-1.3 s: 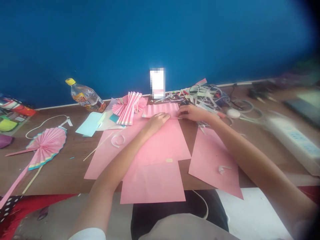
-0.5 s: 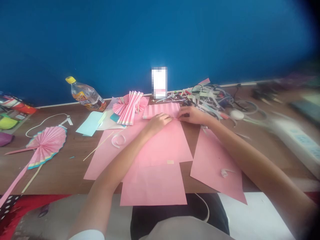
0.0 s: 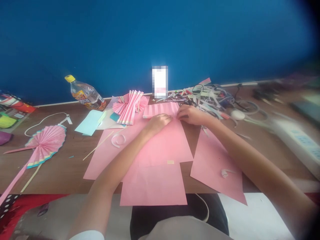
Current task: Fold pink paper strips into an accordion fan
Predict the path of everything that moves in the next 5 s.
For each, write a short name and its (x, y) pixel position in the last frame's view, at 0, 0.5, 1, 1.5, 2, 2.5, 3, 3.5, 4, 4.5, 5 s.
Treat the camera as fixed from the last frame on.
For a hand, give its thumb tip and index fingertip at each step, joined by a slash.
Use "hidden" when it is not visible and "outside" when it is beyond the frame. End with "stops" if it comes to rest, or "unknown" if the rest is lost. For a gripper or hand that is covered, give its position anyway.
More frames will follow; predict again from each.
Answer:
left hand: (169, 122)/(172, 120) (168, 122)/(171, 121) (168, 124)/(170, 123) (168, 125)/(170, 124) (168, 125)/(170, 123) (167, 126)/(169, 124) (163, 119)/(160, 121) (160, 121)/(156, 122) (157, 122)/(148, 123) (155, 125)/(152, 122) (155, 124)/(153, 121)
right hand: (180, 118)/(178, 121) (181, 117)/(175, 121) (182, 120)/(178, 123) (181, 122)/(179, 124) (180, 124)/(177, 124) (184, 123)/(183, 123) (181, 118)/(178, 121) (171, 119)/(170, 122) (170, 120)/(170, 120) (170, 122)/(164, 124) (168, 124)/(161, 123)

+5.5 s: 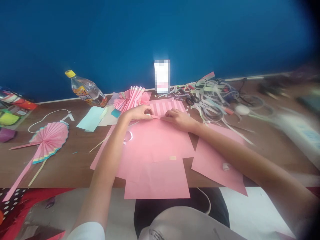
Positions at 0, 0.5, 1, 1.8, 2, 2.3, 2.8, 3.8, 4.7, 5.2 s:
left hand: (154, 119)/(153, 116) (154, 119)/(149, 119) (153, 119)/(148, 118) (150, 120)/(150, 120) (150, 121)/(151, 120) (148, 121)/(150, 120) (147, 120)/(150, 120) (150, 122)/(145, 116) (161, 122)/(159, 119) (159, 123)/(159, 117)
right hand: (171, 120)/(161, 120) (170, 120)/(161, 120) (170, 119)/(161, 120) (168, 121)/(161, 121) (168, 121)/(162, 122) (169, 121)/(160, 121) (168, 121)/(158, 120) (180, 118)/(174, 123) (182, 118)/(183, 116) (183, 111)/(184, 114)

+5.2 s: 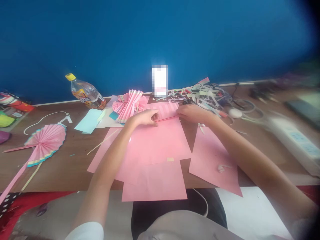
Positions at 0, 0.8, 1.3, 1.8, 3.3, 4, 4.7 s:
pink pleated paper sheet: (162, 111) (167, 112) (164, 125) (165, 129) (168, 121) (167, 128) (168, 120)
left hand: (157, 125)/(157, 119) (150, 102)/(152, 102) (164, 116)/(161, 118) (169, 118)/(166, 120) (156, 116)/(161, 114) unknown
right hand: (180, 114)/(181, 117) (188, 94)/(185, 97) (178, 112)/(178, 113) (173, 117)/(173, 118) (182, 108)/(178, 110) (178, 112)/(174, 113) (179, 110)/(176, 110)

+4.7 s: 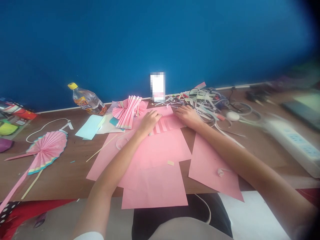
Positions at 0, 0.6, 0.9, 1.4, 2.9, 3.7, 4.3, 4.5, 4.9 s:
left hand: (157, 118)/(161, 118) (162, 120)/(163, 116) (160, 119)/(165, 116) (157, 121)/(160, 116) (166, 126)/(160, 116) (162, 128)/(159, 117) (165, 126)/(160, 117) (168, 124)/(162, 115) (169, 125)/(165, 116)
right hand: (178, 115)/(174, 114) (175, 118)/(169, 117) (172, 119)/(169, 117) (172, 119)/(170, 118) (173, 119)/(173, 119) (178, 120)/(173, 116) (178, 122)/(173, 116) (179, 122)/(174, 116) (177, 115)/(175, 115)

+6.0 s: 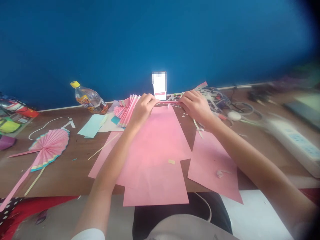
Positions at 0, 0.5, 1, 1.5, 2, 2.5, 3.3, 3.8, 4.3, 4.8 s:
pink pleated paper sheet: (166, 103) (166, 118) (166, 117) (166, 117) (166, 119) stops
left hand: (155, 103)/(159, 102) (164, 123)/(165, 120) (166, 123)/(168, 122) (161, 121)/(160, 120) (162, 122)/(156, 124) (163, 122)/(165, 122) (166, 125)/(161, 125) stops
right hand: (183, 103)/(179, 104) (184, 122)/(185, 125) (176, 123)/(175, 122) (181, 121)/(180, 122) (181, 120)/(181, 123) (181, 122)/(179, 123) (181, 122)/(183, 125) (182, 121)/(183, 122) (184, 121)/(185, 122) (183, 121)/(186, 122)

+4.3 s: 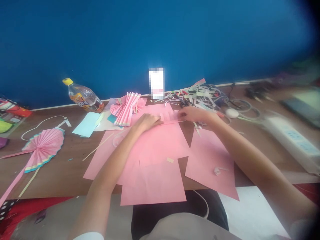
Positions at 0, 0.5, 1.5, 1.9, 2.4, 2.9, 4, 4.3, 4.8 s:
left hand: (163, 122)/(157, 123) (163, 122)/(156, 123) (161, 121)/(155, 124) (160, 120)/(154, 125) (157, 122)/(155, 123) (159, 120)/(159, 110) (165, 120)/(164, 105) (174, 127)/(181, 116) (161, 106)/(171, 105)
right hand: (182, 119)/(182, 120) (181, 119)/(184, 120) (182, 120)/(183, 121) (183, 119)/(183, 121) (181, 121)/(182, 119) (181, 120)/(186, 119) (180, 120)/(189, 119) (181, 120)/(188, 120) (181, 120)/(184, 118)

